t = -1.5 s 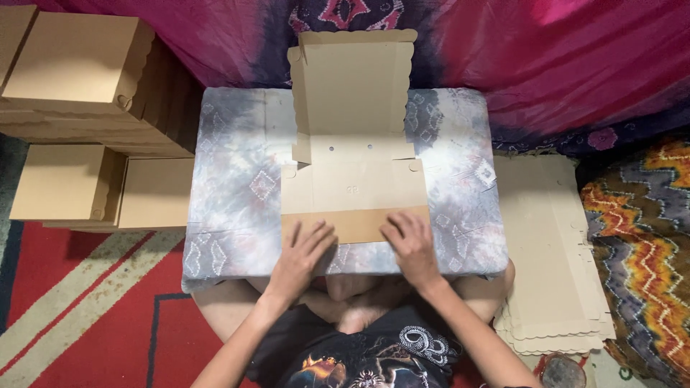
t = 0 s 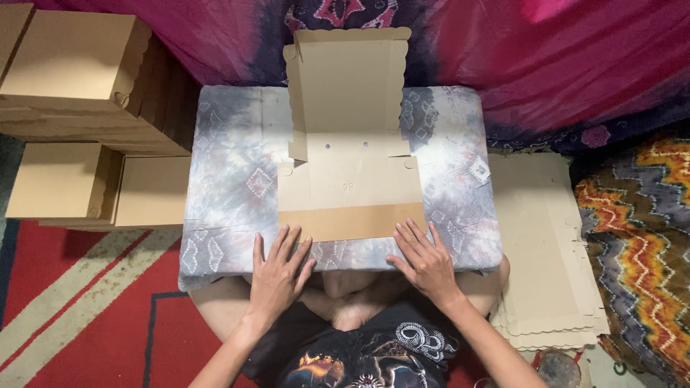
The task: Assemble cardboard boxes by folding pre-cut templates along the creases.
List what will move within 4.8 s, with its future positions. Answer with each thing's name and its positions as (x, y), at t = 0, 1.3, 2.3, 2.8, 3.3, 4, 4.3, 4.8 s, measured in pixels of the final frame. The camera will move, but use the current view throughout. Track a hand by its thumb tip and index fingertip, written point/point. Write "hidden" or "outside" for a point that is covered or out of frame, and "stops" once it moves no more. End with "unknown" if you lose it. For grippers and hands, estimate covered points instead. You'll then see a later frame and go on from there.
left hand: (316, 262)/(312, 240) (337, 263)/(338, 242) (308, 265)/(309, 243) (335, 255)/(330, 229) (341, 258)/(338, 230) (324, 257)/(319, 231) (310, 256)/(304, 233) (303, 256)/(298, 233)
right hand: (386, 257)/(393, 236) (370, 267)/(368, 241) (388, 270)/(383, 244) (366, 264)/(367, 234) (341, 260)/(340, 230) (367, 258)/(367, 234) (384, 255)/(384, 234) (399, 251)/(402, 231)

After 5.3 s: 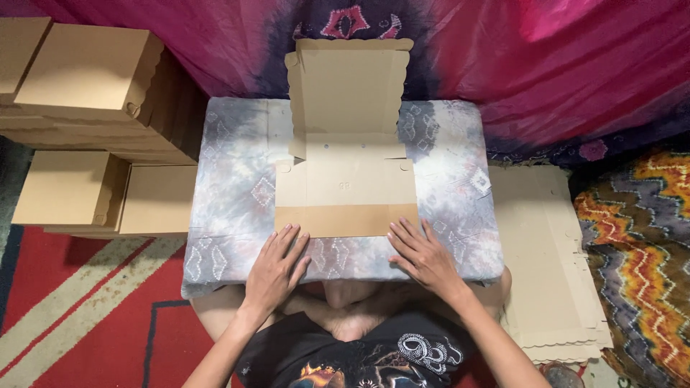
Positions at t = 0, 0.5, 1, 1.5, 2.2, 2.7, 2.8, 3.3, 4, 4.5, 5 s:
left hand: (311, 258)/(309, 235) (338, 262)/(338, 237) (336, 262)/(336, 237) (332, 262)/(330, 237) (309, 263)/(305, 239) (310, 262)/(307, 238) (311, 262)/(313, 238) (333, 266)/(335, 238) (330, 267)/(332, 242) (321, 261)/(322, 240) (310, 261)/(309, 241)
right hand: (387, 258)/(384, 235) (343, 263)/(337, 239) (350, 260)/(346, 238) (385, 258)/(385, 239) (406, 255)/(406, 237) (396, 257)/(398, 236) (389, 258)/(389, 237) (343, 265)/(338, 242) (358, 263)/(355, 240) (386, 258)/(384, 239) (404, 255)/(403, 238)

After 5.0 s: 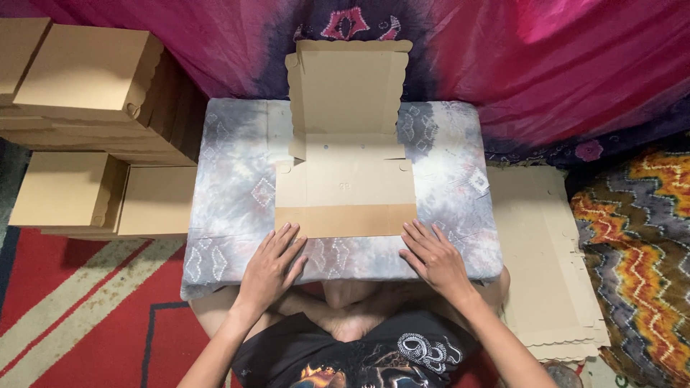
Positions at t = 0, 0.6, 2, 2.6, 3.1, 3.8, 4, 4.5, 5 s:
left hand: (308, 258)/(307, 239) (286, 258)/(283, 237) (311, 265)/(311, 239) (313, 263)/(314, 239) (312, 263)/(311, 240) stops
right hand: (401, 253)/(400, 236) (410, 249)/(412, 235) (319, 266)/(317, 244) (322, 264)/(319, 241) (356, 260)/(354, 240) (391, 257)/(391, 240) (398, 257)/(400, 240) (404, 254)/(410, 239) (396, 256)/(398, 239)

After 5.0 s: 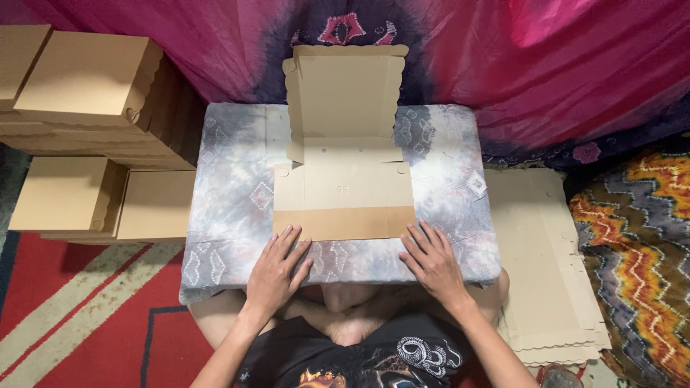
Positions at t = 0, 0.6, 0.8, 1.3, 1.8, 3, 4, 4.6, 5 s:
left hand: (312, 262)/(311, 241) (314, 263)/(312, 239) (313, 263)/(314, 239) (313, 264)/(313, 240) (303, 262)/(298, 240) (278, 259)/(275, 240) (326, 239)/(309, 201) (315, 274)/(319, 250) (358, 268)/(374, 246)
right hand: (399, 255)/(400, 238) (343, 261)/(342, 240) (325, 263)/(323, 240) (314, 268)/(315, 239) (351, 259)/(354, 237) (389, 251)/(397, 233) (386, 213)/(392, 205) (396, 254)/(392, 242) (393, 208)/(397, 193)

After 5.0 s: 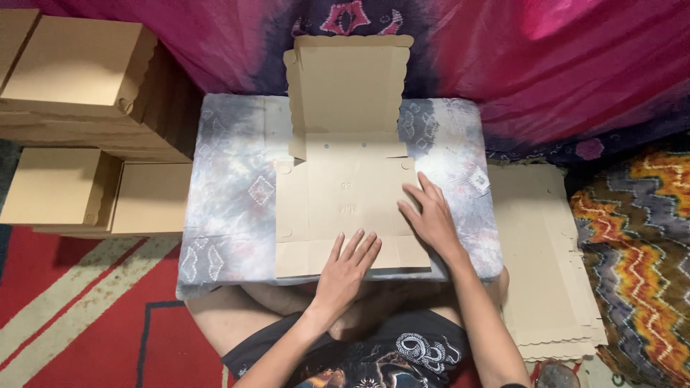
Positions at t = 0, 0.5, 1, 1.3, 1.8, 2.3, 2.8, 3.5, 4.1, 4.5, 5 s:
scalloped cardboard box template: (345, 153) (379, 168) (415, 194) (416, 195) (415, 194) (416, 191) (413, 190) (379, 186) stops
left hand: (363, 264)/(381, 242) (324, 277)/(361, 269) (287, 222)/(322, 208) (285, 249)/(315, 220) (303, 262)/(314, 240) (313, 226)/(300, 199) (347, 269)/(346, 234) (324, 264)/(317, 231) (322, 257)/(316, 231) (313, 251)/(308, 232) (289, 251)/(282, 233)
right hand: (400, 203)/(403, 188) (406, 226)/(417, 211) (390, 273)/(395, 252) (391, 266)/(392, 256) (396, 259)/(388, 245) (390, 227)/(397, 211) (376, 244)/(364, 228) (315, 258)/(314, 233) (331, 255)/(333, 233) (353, 249)/(356, 231) (359, 247)/(363, 230)

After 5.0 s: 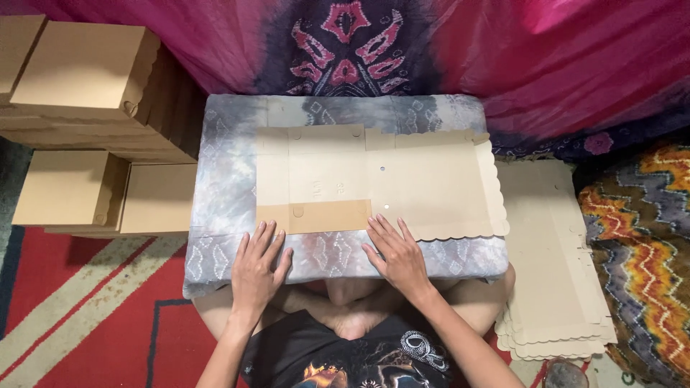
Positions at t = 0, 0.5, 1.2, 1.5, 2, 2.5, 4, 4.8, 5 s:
left hand: (291, 251)/(285, 233) (302, 262)/(296, 237) (302, 262)/(298, 236) (302, 263)/(296, 236) (305, 263)/(295, 235) (288, 261)/(276, 235) (309, 258)/(307, 229) (299, 259)/(287, 229) (297, 259)/(285, 228)
right hand: (362, 246)/(365, 230) (331, 253)/(329, 235) (302, 257)/(298, 237) (322, 255)/(318, 238) (349, 249)/(348, 231) (361, 248)/(362, 229) (305, 260)/(303, 233) (335, 255)/(335, 233) (345, 254)/(345, 231)

